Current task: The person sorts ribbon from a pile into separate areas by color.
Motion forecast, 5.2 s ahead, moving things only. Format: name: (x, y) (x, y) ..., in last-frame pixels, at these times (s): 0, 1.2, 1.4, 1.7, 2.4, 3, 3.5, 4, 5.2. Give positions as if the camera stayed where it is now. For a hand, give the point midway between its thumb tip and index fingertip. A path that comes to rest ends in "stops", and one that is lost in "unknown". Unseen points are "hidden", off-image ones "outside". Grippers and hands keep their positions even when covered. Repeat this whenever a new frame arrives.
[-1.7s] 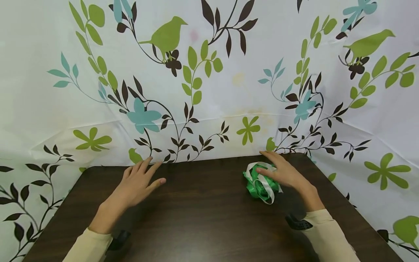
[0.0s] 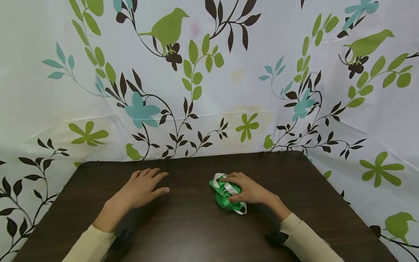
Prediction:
tangled pile of ribbons: (227, 194) (202, 210) (206, 211) stops
white ribbon: hidden (191, 191) (194, 188) (198, 178) (204, 182) (206, 176) (206, 174) (202, 161) (205, 144)
white ribbon: hidden (213, 217) (217, 210) stops
left hand: (165, 183) (184, 190) (184, 194) (189, 185) (197, 184) (200, 187) (201, 186) (186, 174) (157, 159)
right hand: (223, 192) (197, 207) (204, 198) (208, 182) (200, 174) (208, 176) (215, 164) (237, 145) (272, 127)

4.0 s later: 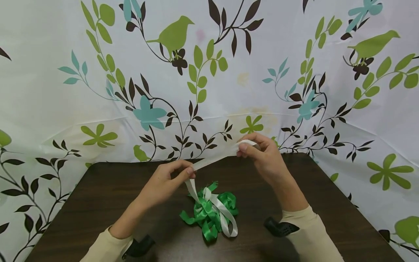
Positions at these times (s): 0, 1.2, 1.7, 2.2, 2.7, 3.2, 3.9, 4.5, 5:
white ribbon: (206, 162) (209, 144) (208, 146) (207, 154) (206, 163) (206, 164) (204, 165) stops
left hand: (191, 174) (163, 159) (153, 158) (146, 162) (143, 166) (144, 166) (141, 163) (135, 155) (167, 164)
right hand: (240, 146) (275, 128) (270, 134) (266, 145) (263, 154) (261, 161) (263, 160) (264, 148) (247, 151)

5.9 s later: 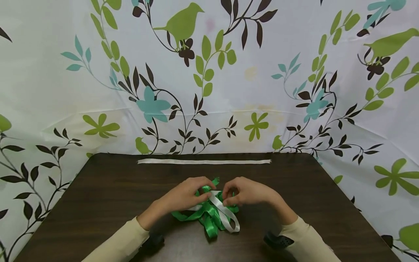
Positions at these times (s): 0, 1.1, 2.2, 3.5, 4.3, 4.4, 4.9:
white ribbon: (221, 206) (215, 204) (215, 189) (203, 167) (192, 157) (191, 156) (193, 151)
left hand: (212, 196) (206, 208) (191, 189) (160, 160) (128, 137) (124, 134) (118, 131)
right hand: (223, 205) (223, 208) (236, 196) (236, 178) (238, 177) (239, 176) (252, 171)

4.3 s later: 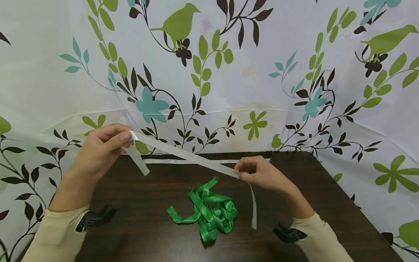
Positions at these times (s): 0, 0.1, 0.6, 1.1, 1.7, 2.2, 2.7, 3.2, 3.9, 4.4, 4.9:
white ribbon: (191, 156) (190, 156) (193, 151) (192, 147) (195, 143) (202, 147) (205, 155) (205, 166) stops
left hand: (125, 137) (121, 134) (116, 131) (116, 136) (123, 139) (129, 144) (133, 153) (137, 162) (140, 164) (137, 163) (139, 158)
right hand: (236, 176) (238, 175) (250, 169) (263, 162) (274, 150) (280, 151) (278, 158) (275, 163) (274, 163) (278, 163) (282, 153)

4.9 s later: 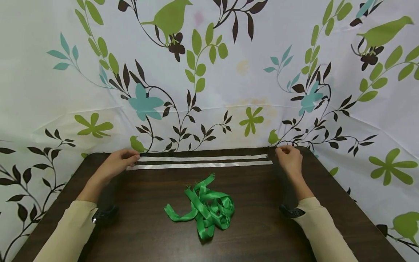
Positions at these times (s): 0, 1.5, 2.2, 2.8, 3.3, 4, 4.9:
green satin ribbon: hidden hidden (224, 203) (219, 200) (221, 198) (225, 194) (226, 178)
left hand: (134, 157) (189, 186) (194, 191) (207, 200) (202, 207) (188, 215) (162, 187)
right hand: (279, 149) (221, 196) (222, 200) (221, 203) (228, 196) (238, 189) (256, 176)

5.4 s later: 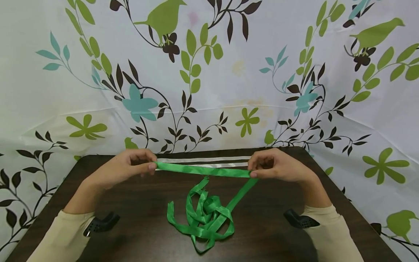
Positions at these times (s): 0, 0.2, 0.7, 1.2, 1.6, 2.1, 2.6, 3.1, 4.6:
green satin ribbon: (219, 172) (216, 170) (209, 164) (208, 159) (210, 154) (219, 155) (226, 161) (236, 167) (250, 172)
left hand: (149, 168) (144, 163) (122, 147) (120, 149) (123, 154) (129, 157) (139, 166) (155, 174) (187, 179)
right hand: (253, 175) (254, 176) (261, 179) (275, 172) (285, 162) (305, 158) (314, 162) (317, 163) (316, 166)

